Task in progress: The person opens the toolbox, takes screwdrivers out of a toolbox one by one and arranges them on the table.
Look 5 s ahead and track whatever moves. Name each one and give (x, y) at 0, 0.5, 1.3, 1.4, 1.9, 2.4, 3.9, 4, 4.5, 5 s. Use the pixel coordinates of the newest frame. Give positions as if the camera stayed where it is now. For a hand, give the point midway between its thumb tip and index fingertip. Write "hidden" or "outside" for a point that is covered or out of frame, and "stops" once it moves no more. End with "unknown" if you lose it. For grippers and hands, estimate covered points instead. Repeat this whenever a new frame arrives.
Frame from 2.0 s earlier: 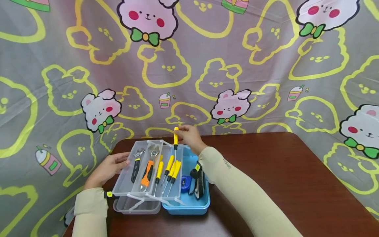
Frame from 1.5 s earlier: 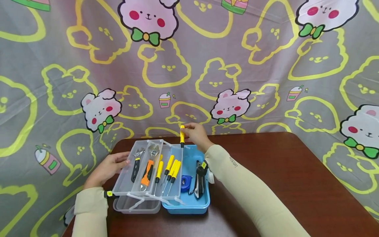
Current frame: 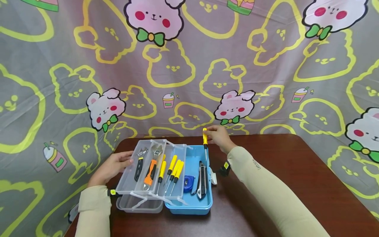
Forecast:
yellow-handled screwdriver: (205, 142) (210, 144) (219, 148) (221, 148) (227, 150) (231, 154) (232, 160) stops
right hand: (204, 131) (209, 133) (218, 137) (219, 137) (225, 139) (229, 143) (230, 150) stops

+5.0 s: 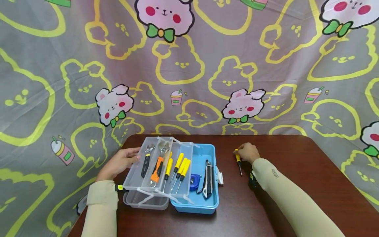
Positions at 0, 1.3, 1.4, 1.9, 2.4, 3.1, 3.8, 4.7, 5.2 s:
right hand: (236, 153) (233, 145) (232, 144) (222, 141) (214, 137) (204, 139) (197, 141) (187, 147) (183, 151)

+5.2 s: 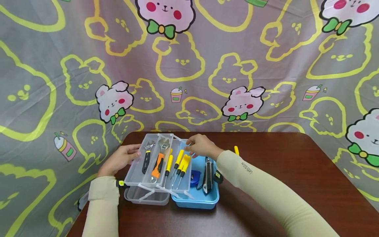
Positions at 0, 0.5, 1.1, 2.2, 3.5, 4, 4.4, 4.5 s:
yellow-handled screwdriver: (178, 162) (178, 162) (174, 162) (179, 157) (181, 149) stops
right hand: (184, 148) (180, 150) (174, 150) (177, 144) (181, 137) stops

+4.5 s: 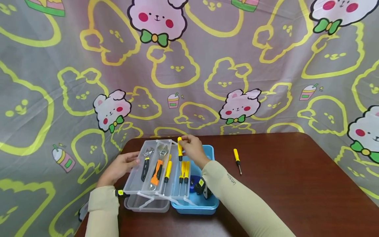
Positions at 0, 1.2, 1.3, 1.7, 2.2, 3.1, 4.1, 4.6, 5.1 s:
yellow-handled screwdriver: (180, 151) (196, 147) (197, 146) (205, 146) (211, 146) (220, 146) (230, 147) (235, 148) (239, 152)
right hand: (179, 139) (194, 135) (195, 135) (202, 135) (208, 134) (217, 135) (228, 136) (233, 137) (237, 140)

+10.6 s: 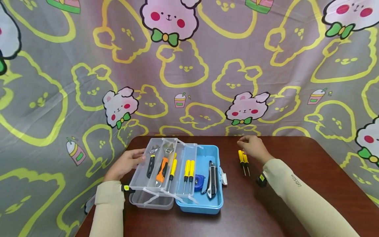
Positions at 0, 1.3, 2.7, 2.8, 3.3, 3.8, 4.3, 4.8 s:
right hand: (238, 142) (212, 141) (191, 149) (190, 150) (184, 152) (180, 155) (177, 156) (180, 160)

